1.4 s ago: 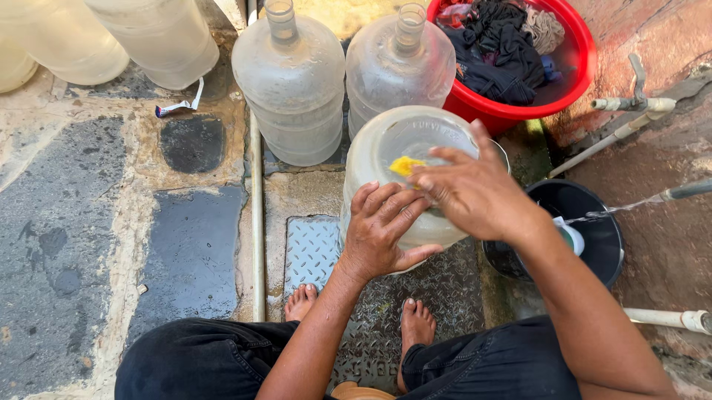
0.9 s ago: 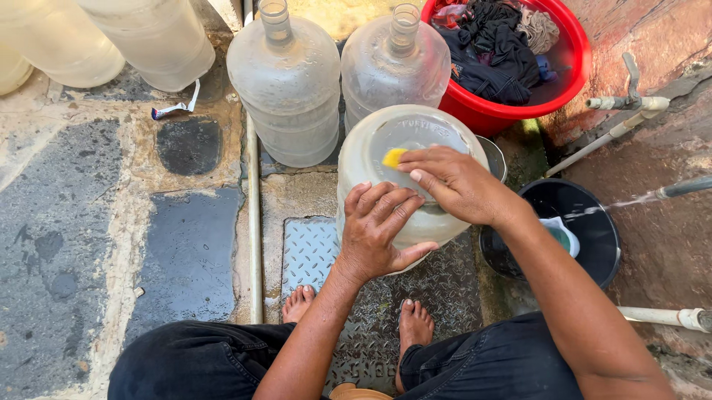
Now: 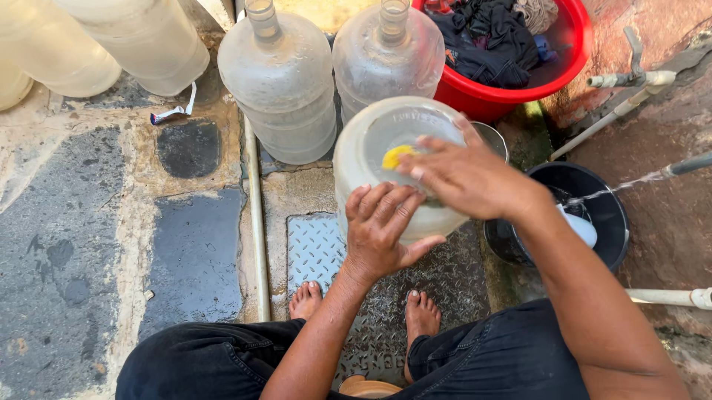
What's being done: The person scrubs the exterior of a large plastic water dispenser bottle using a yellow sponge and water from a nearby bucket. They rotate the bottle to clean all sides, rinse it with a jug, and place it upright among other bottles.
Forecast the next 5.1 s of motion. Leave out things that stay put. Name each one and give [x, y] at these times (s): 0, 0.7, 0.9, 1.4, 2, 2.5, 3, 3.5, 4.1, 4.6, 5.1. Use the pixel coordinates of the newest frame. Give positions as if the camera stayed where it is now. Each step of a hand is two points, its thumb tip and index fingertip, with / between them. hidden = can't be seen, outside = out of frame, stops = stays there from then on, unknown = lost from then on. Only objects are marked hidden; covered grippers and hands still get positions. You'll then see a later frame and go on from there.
large clear plastic water bottle: [403, 176] [403, 181] [406, 183] [409, 185] [412, 183] [415, 181] [428, 179] [387, 215] [418, 225] [410, 227] [384, 222]
small yellow sponge: [397, 158] [413, 164] [421, 163] [434, 169] [469, 167] [450, 193] [491, 130] [510, 208] [570, 229] [546, 203] [467, 212]
pale blue plastic jug: [577, 228] [577, 228] [577, 228] [577, 228] [577, 228] [577, 228] [577, 228] [577, 228] [575, 201] [531, 196] [541, 215]
left hand: [443, 239]/[420, 196] [447, 240]/[425, 198] [450, 244]/[432, 201] [452, 249]/[439, 204] [449, 246]/[431, 201] [450, 248]/[434, 205] [331, 196]/[326, 186] [310, 206]/[296, 210] [374, 216]/[358, 200] [471, 234]/[454, 198] [336, 190]/[316, 186]
right hand: [420, 170]/[405, 163] [422, 170]/[415, 164] [426, 161]/[424, 159] [437, 170]/[439, 163] [483, 174]/[477, 164] [474, 195]/[463, 189] [501, 139]/[508, 128] [520, 212]/[517, 198] [557, 225]/[571, 211] [541, 207]/[540, 188] [466, 219]/[463, 198]

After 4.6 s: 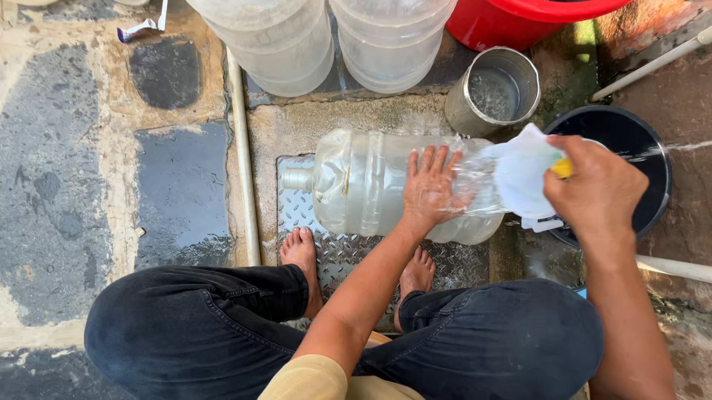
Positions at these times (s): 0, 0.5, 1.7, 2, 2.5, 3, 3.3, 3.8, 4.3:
large clear plastic water bottle: [403, 186] [375, 179] [356, 122] [345, 135] [478, 70] [530, 105] [517, 106] [329, 142] [331, 137]
small yellow sponge: [562, 168] [470, 170] [493, 140] [492, 158] outside [363, 183] [388, 185] [421, 188] [402, 174]
pale blue plastic jug: [532, 176] [556, 178] stops
left hand: [470, 197]/[456, 153] [321, 143]/[301, 136] [215, 121]/[198, 115] [211, 116]/[183, 91] [373, 211]/[375, 180] [409, 215]/[401, 186] [382, 202]/[371, 174] [270, 111]/[280, 103] [312, 104]/[329, 106]
right hand: [555, 172]/[557, 149] [468, 178]/[467, 154] [497, 137]/[484, 132] [502, 158]/[486, 151] outside [394, 191]/[370, 183] [412, 189]/[397, 181] [434, 183]/[425, 175] [441, 185]/[441, 182]

